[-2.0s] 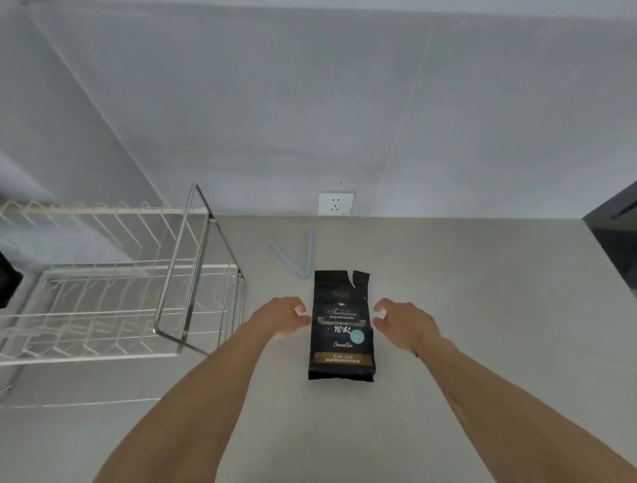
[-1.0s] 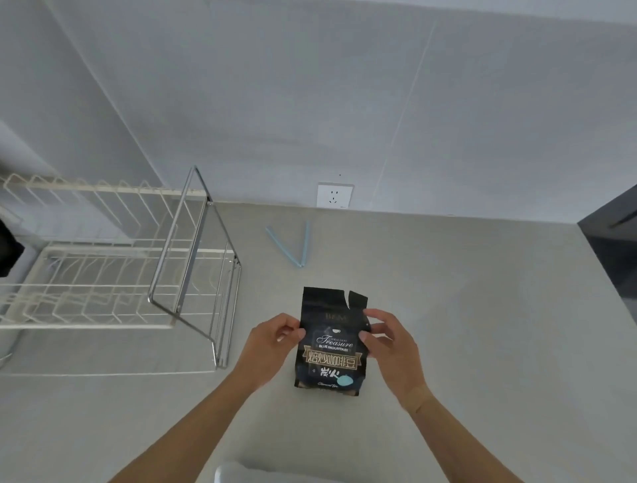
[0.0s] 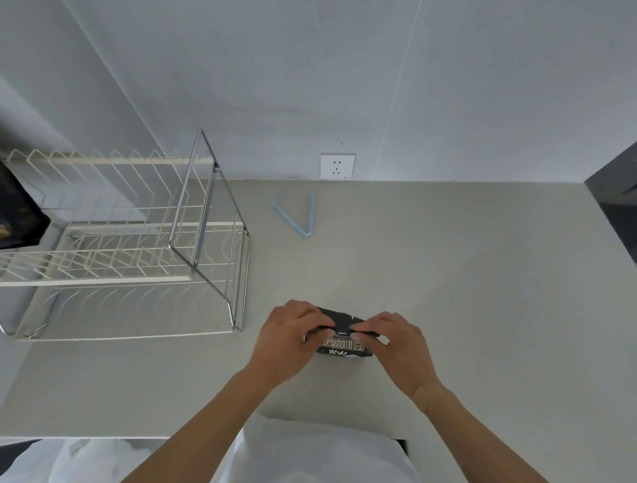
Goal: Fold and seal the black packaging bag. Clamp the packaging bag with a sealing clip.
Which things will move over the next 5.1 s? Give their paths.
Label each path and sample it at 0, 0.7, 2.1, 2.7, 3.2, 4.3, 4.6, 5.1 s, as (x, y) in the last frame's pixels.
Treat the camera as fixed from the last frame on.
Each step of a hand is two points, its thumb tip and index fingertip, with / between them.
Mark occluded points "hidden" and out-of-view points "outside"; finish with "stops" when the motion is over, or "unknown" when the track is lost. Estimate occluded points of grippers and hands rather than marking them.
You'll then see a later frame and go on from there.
black coffee bag: (341, 337) (340, 341) (327, 360) (327, 362) (328, 360) (330, 366) stops
light blue sealing clip: (301, 217) (301, 217) (301, 217) (302, 240) (300, 300) (332, 348) (336, 349) (338, 347)
left hand: (328, 329)/(332, 325) (337, 327)/(302, 331) (302, 274)/(299, 262) (306, 266)/(295, 260) (274, 322)/(274, 312) (300, 358)/(293, 341) (304, 359)/(299, 342) (301, 358)/(303, 344)
right hand: (356, 334)/(351, 330) (355, 335)/(377, 343) (342, 362)/(341, 345) (343, 362)/(341, 346) (342, 360)/(343, 346) (349, 361)/(345, 343) (348, 363)/(344, 348) (355, 364)/(358, 337)

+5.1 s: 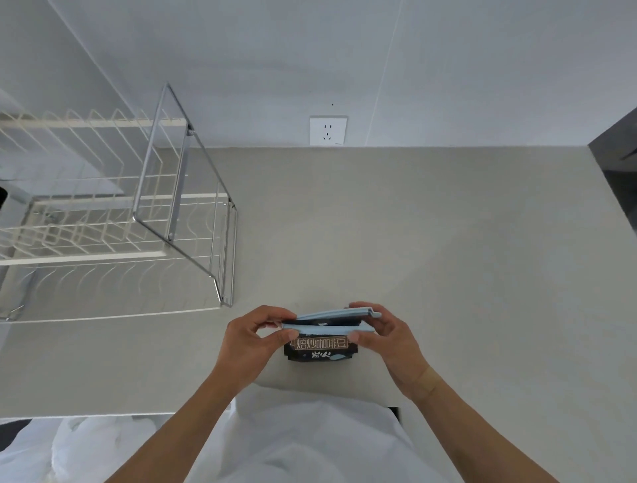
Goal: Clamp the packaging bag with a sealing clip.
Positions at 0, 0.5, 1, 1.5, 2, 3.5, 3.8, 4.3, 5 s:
black coffee bag: (321, 342) (324, 343) (336, 347) (339, 346) (340, 345) (337, 350) (318, 342) (303, 348) (304, 349)
light blue sealing clip: (329, 322) (333, 326) (354, 327) (353, 327) (351, 327) (350, 344) (314, 337) (281, 338) (276, 343)
left hand: (292, 334)/(293, 319) (303, 335)/(311, 315) (354, 333)/(354, 316) (351, 330)/(351, 318) (351, 329)/(349, 321) (344, 331)/(347, 325) (269, 327)/(282, 311) (292, 336)/(294, 319) (294, 339)/(292, 326)
right hand: (348, 337)/(350, 311) (348, 335)/(352, 326) (357, 337)/(360, 322) (363, 334)/(367, 324) (363, 333)/(369, 328) (344, 353)/(350, 335) (332, 338)/(332, 318) (294, 336)/(293, 326) (301, 339)/(297, 337)

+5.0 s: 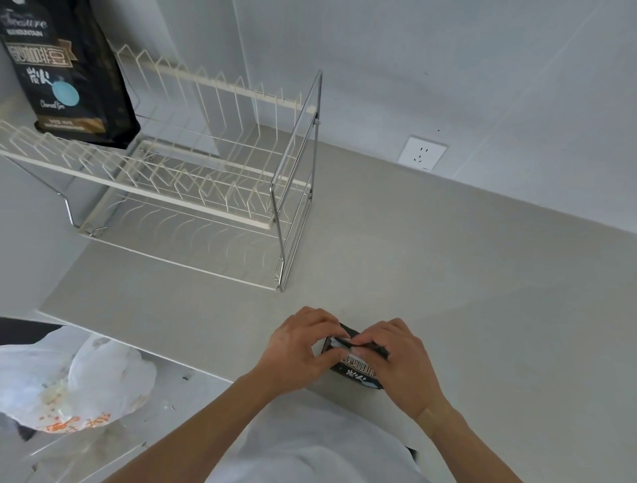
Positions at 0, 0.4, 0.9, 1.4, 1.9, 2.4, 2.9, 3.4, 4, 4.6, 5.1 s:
black coffee bag: (355, 361) (344, 357) (347, 360) (351, 359) (366, 360) (362, 361) (384, 374) (373, 369) (348, 360) (357, 360) (364, 361)
light blue sealing clip: (343, 347) (343, 347) (345, 350) (344, 351) (368, 360) (361, 356) (386, 367) (378, 363) (346, 351) (359, 358) (370, 361)
left hand: (349, 347)/(349, 334) (339, 345)/(341, 336) (337, 345)/(341, 335) (345, 352)/(346, 340) (334, 354)/(339, 333) (340, 355)/(345, 339) (392, 364)/(397, 361) (379, 354)/(387, 346) (328, 343)/(330, 334) (342, 369)/(355, 323) (329, 377)/(340, 329)
right hand: (354, 349)/(352, 346) (345, 343)/(345, 345) (356, 344)/(355, 351) (350, 355)/(353, 354) (384, 356)/(385, 327) (370, 365)/(367, 348) (393, 376)/(394, 363) (385, 368)/(389, 352) (345, 341)/(346, 343) (360, 373)/(363, 342) (370, 407)/(389, 356)

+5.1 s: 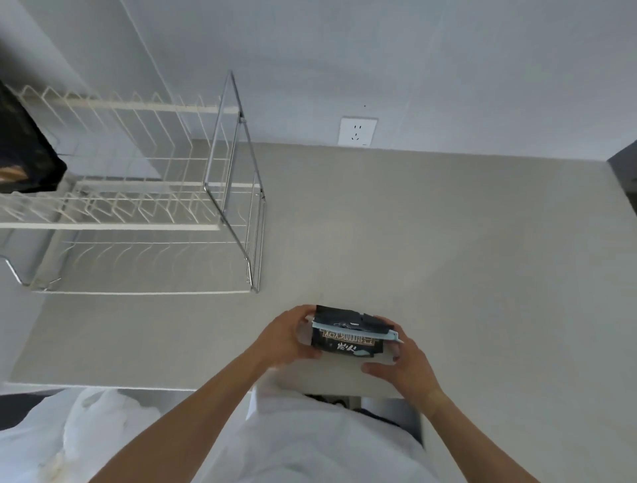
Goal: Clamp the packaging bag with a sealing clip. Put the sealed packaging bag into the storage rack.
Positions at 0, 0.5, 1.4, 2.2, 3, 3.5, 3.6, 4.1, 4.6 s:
black coffee bag: (348, 334) (344, 337) (353, 297) (38, 42) (98, 158) (59, 153) (58, 153) (62, 131) (74, 120)
light blue sealing clip: (354, 332) (350, 332) (362, 281) outside (103, 146) (71, 140) (66, 139) (70, 113) (81, 104)
left hand: (321, 357)/(320, 311) (324, 363)/(320, 318) (308, 341)/(302, 278) outside (66, 196)/(60, 152) (7, 127)/(1, 85) (3, 113)/(2, 92) (16, 78)/(15, 74) (29, 70)/(32, 68)
right hand: (364, 372)/(370, 322) (363, 369)/(372, 329) (382, 348)/(401, 288) (131, 130)/(126, 43) (127, 194)/(136, 148) (91, 181)/(111, 128) (94, 181)/(116, 130) (92, 157)/(113, 113) (92, 149)/(124, 112)

